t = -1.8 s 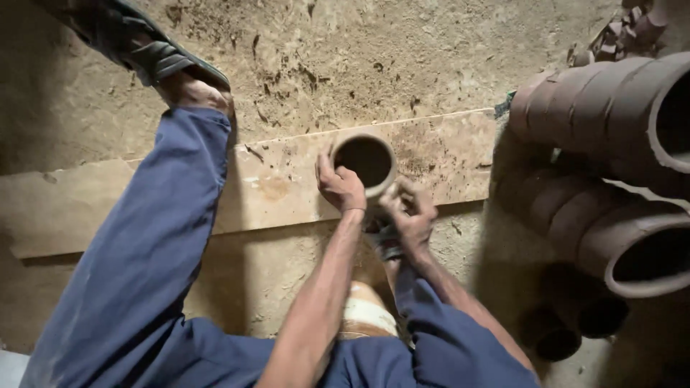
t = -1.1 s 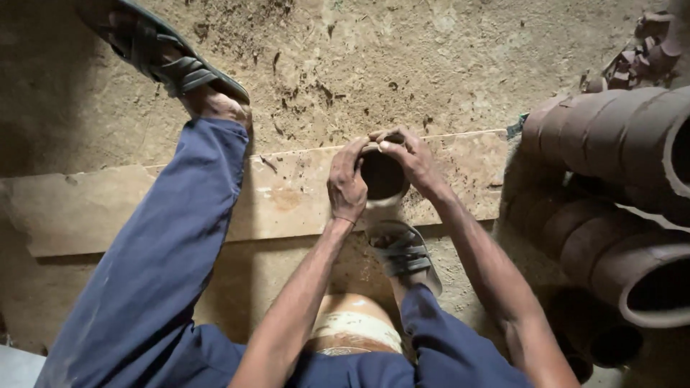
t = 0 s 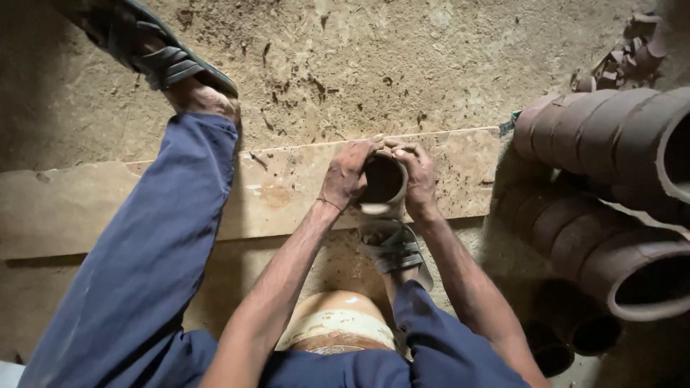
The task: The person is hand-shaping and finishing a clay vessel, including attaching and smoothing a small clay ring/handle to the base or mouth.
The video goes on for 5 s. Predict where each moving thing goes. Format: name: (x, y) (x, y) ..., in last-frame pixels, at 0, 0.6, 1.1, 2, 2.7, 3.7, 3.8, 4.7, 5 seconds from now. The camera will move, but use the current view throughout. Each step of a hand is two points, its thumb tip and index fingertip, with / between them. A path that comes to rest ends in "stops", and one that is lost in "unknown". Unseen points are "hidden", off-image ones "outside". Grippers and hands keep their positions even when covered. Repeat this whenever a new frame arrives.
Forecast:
small clay pot: (382, 181) (378, 180) (377, 183) (376, 179) (375, 177) (373, 180) (372, 174) (381, 172) (386, 153)
small ring-shaped scraping tool: hidden (398, 146) (398, 151) (393, 145) (409, 168) hidden hidden hidden hidden
left hand: (363, 164)/(379, 139) (368, 162)/(376, 136) (365, 166)/(378, 140) (366, 164)/(377, 133) (364, 187)/(339, 165) (353, 193)/(334, 173) (354, 195)/(335, 170) (364, 185)/(336, 168) (385, 185)/(385, 172)
right hand: (400, 151)/(391, 144) (391, 145)/(388, 144) (391, 146)/(386, 145) (381, 146)/(381, 146) (402, 179)/(412, 158) (404, 184)/(410, 166) (407, 174)/(412, 158) (409, 243)/(416, 226) (491, 251)/(494, 229)

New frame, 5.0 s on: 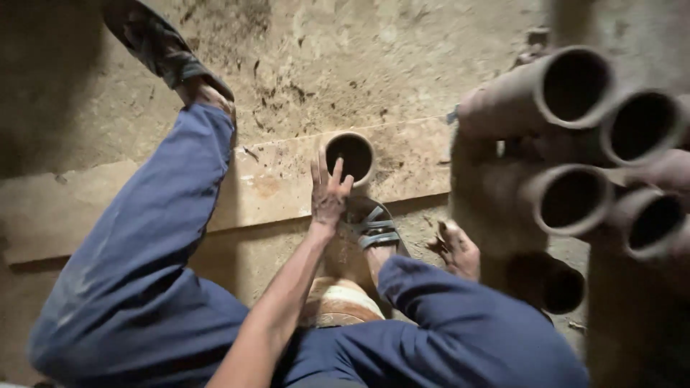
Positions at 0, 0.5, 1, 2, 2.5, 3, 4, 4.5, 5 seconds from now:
small clay pot: (348, 160) (368, 203) (374, 286) (354, 249) (342, 234) (334, 228) (311, 217) (324, 231) (301, 218)
small ring-shaped scraping tool: hidden hidden (371, 200) (393, 191) (402, 187) (329, 242) (321, 291) (318, 271) (382, 210)
left hand: (350, 186)/(348, 174) (345, 198)/(363, 184) (364, 332)/(376, 305) (326, 211)/(346, 220) (328, 206)/(341, 229) (324, 205)/(339, 220) (271, 186)/(301, 189) (302, 197)/(328, 211) (296, 202)/(311, 200)
right hand: (441, 232)/(443, 217) (469, 264)/(481, 234) (404, 205)/(396, 179) (377, 206)/(359, 215) (388, 192)/(381, 193) (318, 254)/(331, 214) (293, 294)/(319, 268) (297, 281)/(316, 242) (355, 222)/(354, 202)

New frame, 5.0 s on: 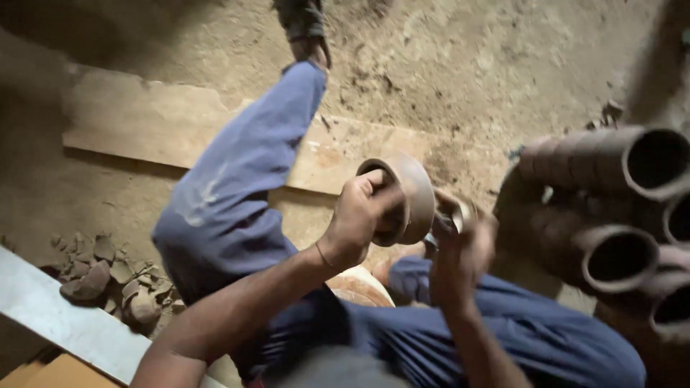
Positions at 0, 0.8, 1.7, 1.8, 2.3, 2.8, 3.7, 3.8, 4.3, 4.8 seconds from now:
small clay pot: (397, 200) (451, 219) (426, 242) (431, 242) (425, 248) (423, 250) (426, 239) (425, 239) (420, 247) (416, 246)
small ring-shaped scraping tool: (457, 216) hidden hidden hidden (441, 240) (439, 241) (446, 265) (460, 292) (454, 289) (443, 260)
left hand: (403, 184)/(406, 188) (461, 295)/(461, 256) (416, 224)/(402, 248) (425, 225)/(409, 248) (420, 217)/(420, 236) (420, 217)/(414, 241) (419, 211)/(409, 236) (416, 208)/(403, 235) (406, 205)/(404, 236) (407, 205)/(422, 228)
right hand: (426, 220)/(431, 202) (479, 231)/(468, 215) (459, 214)/(432, 208) (467, 215)/(436, 209) (422, 246)/(452, 216) (416, 241)/(446, 216) (425, 259)/(449, 235) (423, 275)/(454, 252) (423, 275)/(454, 255) (412, 251)/(453, 232)

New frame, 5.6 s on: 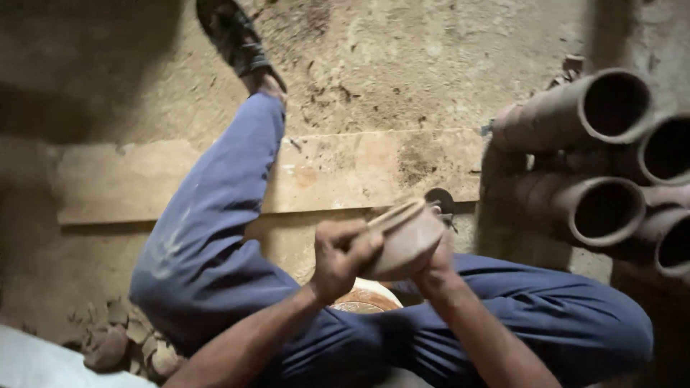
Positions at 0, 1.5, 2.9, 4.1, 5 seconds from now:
small clay pot: (402, 238) (395, 242) (390, 235) (375, 242) (409, 241)
small ring-shaped scraping tool: hidden (401, 243) (414, 276) (398, 255) (404, 194)
left hand: (374, 230)/(361, 253) (377, 223)/(385, 241) (369, 216)/(378, 225) (357, 203)/(385, 216) (408, 274)/(402, 278)
right hand: (420, 211)/(400, 202) (377, 252)/(404, 213) (385, 270)/(401, 244) (369, 253)/(394, 228) (416, 203)/(386, 196)

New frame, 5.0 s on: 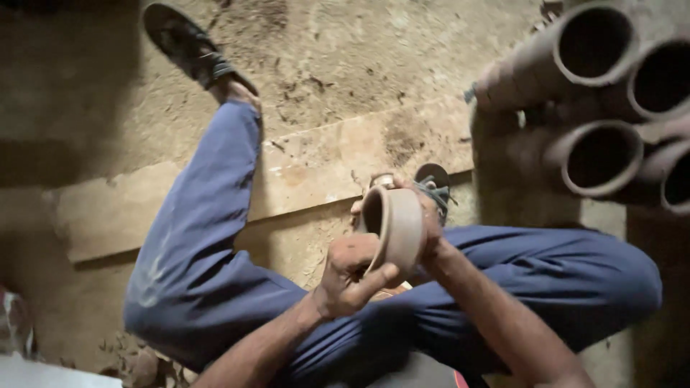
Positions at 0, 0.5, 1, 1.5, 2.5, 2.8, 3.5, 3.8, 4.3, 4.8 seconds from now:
small clay pot: (392, 230) (352, 214) (343, 209) (343, 214) (341, 217) (346, 219) (341, 212) (341, 215) (360, 232) (334, 210)
small ring-shaped scraping tool: (383, 181) (414, 175) (404, 229) (380, 243) (381, 237) (389, 230) (382, 243) (383, 237) (392, 201) (377, 236)
left hand: (390, 266)/(388, 269) (336, 208)/(341, 226) (292, 192)/(329, 177) (295, 196)/(334, 180) (326, 226)/(333, 189) (355, 243)/(356, 225) (307, 214)/(326, 189) (325, 230)/(343, 209) (384, 270)/(368, 242) (324, 226)/(334, 245)
right hand: (396, 188)/(366, 186) (411, 182)/(408, 156) (390, 235)/(410, 203) (368, 261)/(372, 217) (370, 260)/(373, 214) (386, 253)/(385, 207) (371, 267)/(382, 214) (371, 263)/(380, 213) (403, 215)/(381, 192) (370, 263)/(377, 212)

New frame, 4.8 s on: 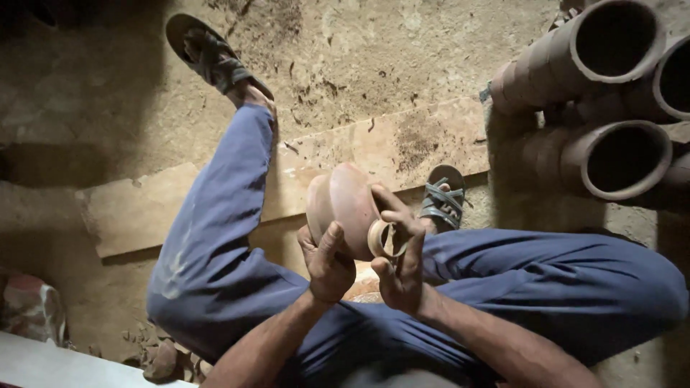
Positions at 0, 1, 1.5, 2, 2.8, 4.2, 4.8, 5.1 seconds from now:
small clay pot: (344, 211) (364, 225) (352, 212) (349, 216) (370, 235) (347, 213) (362, 214) (366, 218)
small ring-shaped scraping tool: (386, 238) (389, 183) (389, 246) (389, 237) (398, 201) (385, 232) (435, 177) (415, 184)
left hand: (334, 227)/(344, 247) (355, 213)/(357, 234) (307, 200)/(340, 183) (322, 220)/(348, 199) (406, 279)/(394, 261) (327, 209)/(342, 183) (320, 216)/(331, 206) (344, 226)/(357, 249)
right hand: (378, 266)/(387, 214) (396, 192)/(384, 178) (376, 269)/(391, 217) (373, 263)/(389, 213) (418, 201)/(385, 202) (367, 253)/(383, 210) (414, 183)/(428, 156) (407, 205)/(411, 148)

